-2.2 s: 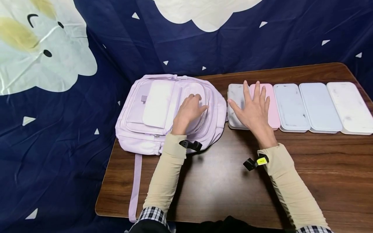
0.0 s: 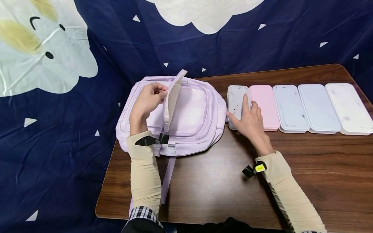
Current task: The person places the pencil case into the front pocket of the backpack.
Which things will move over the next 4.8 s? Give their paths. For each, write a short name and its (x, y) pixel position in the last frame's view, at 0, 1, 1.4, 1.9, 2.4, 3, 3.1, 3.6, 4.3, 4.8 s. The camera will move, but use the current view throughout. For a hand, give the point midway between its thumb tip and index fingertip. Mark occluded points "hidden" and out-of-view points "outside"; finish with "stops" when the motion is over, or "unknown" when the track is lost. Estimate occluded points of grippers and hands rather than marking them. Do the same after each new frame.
grey pencil case: (238, 106) (238, 106) (238, 107) (238, 107) (237, 102) (236, 91) (233, 89) (212, 95) (199, 103) (192, 99)
left hand: (162, 91) (145, 87) (143, 89) (141, 89) (143, 89) (145, 87) (146, 87) (149, 87) (155, 86) (157, 86)
right hand: (233, 103) (232, 113) (231, 117) (231, 119) (238, 114) (243, 102) (242, 98) (225, 100) (210, 104) (204, 99)

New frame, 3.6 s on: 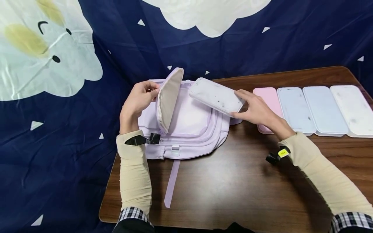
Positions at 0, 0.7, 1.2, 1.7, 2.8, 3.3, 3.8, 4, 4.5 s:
grey pencil case: (217, 97) (204, 105) (196, 101) (186, 100) (183, 101) stops
left hand: (154, 90) (159, 88) (161, 88) (161, 88) (162, 88) (161, 88) (159, 89) stops
right hand: (229, 103) (214, 107) (208, 101) (195, 99) (189, 100) (193, 97) (212, 99) (218, 99) (242, 108)

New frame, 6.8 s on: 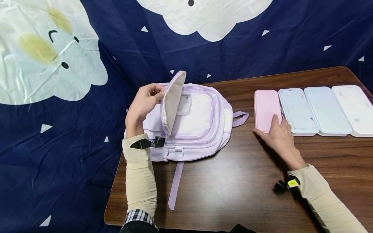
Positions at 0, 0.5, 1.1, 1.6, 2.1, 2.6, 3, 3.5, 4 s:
pink pencil case: (268, 111) (264, 108) (255, 104) (246, 101) (240, 101) (229, 107) (215, 120) (204, 130) (198, 128)
right hand: (262, 125) (263, 121) (259, 115) (253, 112) (248, 113) (238, 117) (225, 128) (214, 135) (208, 132)

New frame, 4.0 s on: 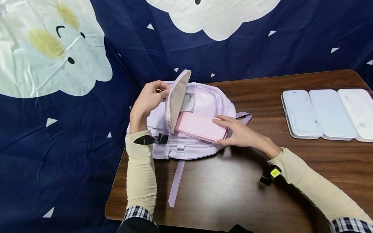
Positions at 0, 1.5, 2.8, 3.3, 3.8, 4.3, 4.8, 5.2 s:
pink pencil case: (201, 127) (186, 122) (183, 122) stops
right hand: (210, 132) (191, 123) (187, 122) (202, 115) (222, 113) (240, 114) (258, 115) (276, 116)

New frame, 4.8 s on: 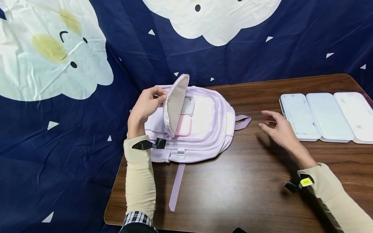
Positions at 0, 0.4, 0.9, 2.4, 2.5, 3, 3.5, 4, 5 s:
scuffed light blue pencil case: (300, 117) (300, 117) (300, 117) (298, 116) (298, 116) (298, 115) (295, 113) (290, 110) (268, 97)
right hand: (257, 117) (275, 118) (291, 121) (294, 127) (293, 128) (293, 131) (295, 126) (293, 121) (275, 110)

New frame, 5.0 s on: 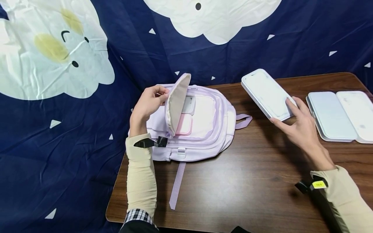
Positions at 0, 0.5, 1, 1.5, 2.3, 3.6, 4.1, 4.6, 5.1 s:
scuffed light blue pencil case: (269, 96) (249, 94) (238, 94) (229, 98) (216, 105) (209, 107) (207, 105) (205, 104) (202, 103)
right hand: (276, 109) (257, 108) (248, 107) (240, 110) (225, 114) (219, 111) (219, 108) (218, 106) (214, 104)

